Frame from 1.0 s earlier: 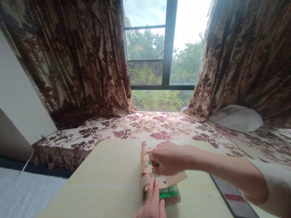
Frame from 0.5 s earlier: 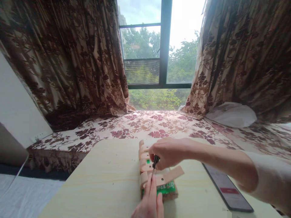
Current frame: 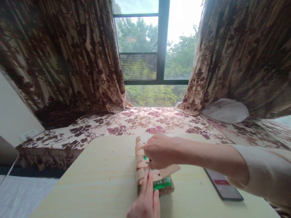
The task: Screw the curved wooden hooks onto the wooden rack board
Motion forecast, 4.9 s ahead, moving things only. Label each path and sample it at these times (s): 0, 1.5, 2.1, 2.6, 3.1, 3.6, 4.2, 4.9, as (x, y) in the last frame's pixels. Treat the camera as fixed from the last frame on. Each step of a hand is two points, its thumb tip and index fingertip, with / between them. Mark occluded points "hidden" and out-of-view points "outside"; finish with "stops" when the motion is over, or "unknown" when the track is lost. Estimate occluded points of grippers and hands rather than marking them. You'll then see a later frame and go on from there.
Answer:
right hand: (153, 163)/(152, 160) (151, 165)/(150, 162) (153, 162)/(149, 158) (149, 161)/(146, 160) (143, 155)/(148, 157) (144, 159)/(147, 160) (145, 156)/(147, 158) (148, 156)/(151, 158)

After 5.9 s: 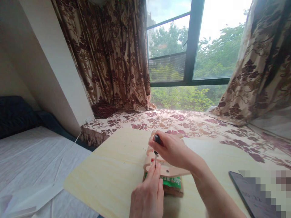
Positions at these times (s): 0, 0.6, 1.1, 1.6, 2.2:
small black-handled screwdriver: (157, 146) (155, 146) (159, 153) (155, 152) (152, 153)
right hand: (152, 142)/(156, 145) (151, 145)/(154, 146) (163, 153)/(159, 155) (159, 152)/(155, 155) (156, 152)/(156, 153)

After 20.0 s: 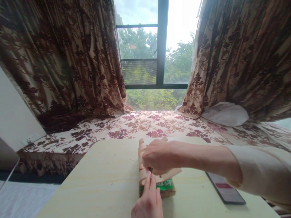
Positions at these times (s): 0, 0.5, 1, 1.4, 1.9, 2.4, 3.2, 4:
small black-handled screwdriver: (151, 169) (150, 169) (150, 169) (150, 169) (152, 160) (160, 143) (155, 158) (155, 158)
left hand: (150, 190)/(153, 173) (152, 190)/(154, 173) (153, 188)/(153, 171) (153, 188)/(153, 170) (146, 212)/(148, 188) unknown
right hand: (155, 170)/(155, 170) (152, 168)/(152, 170) (152, 167)/(154, 168) (154, 168)/(155, 169) (154, 164)/(148, 159) (158, 148)/(159, 148) (151, 155)/(155, 158) (150, 157)/(155, 160)

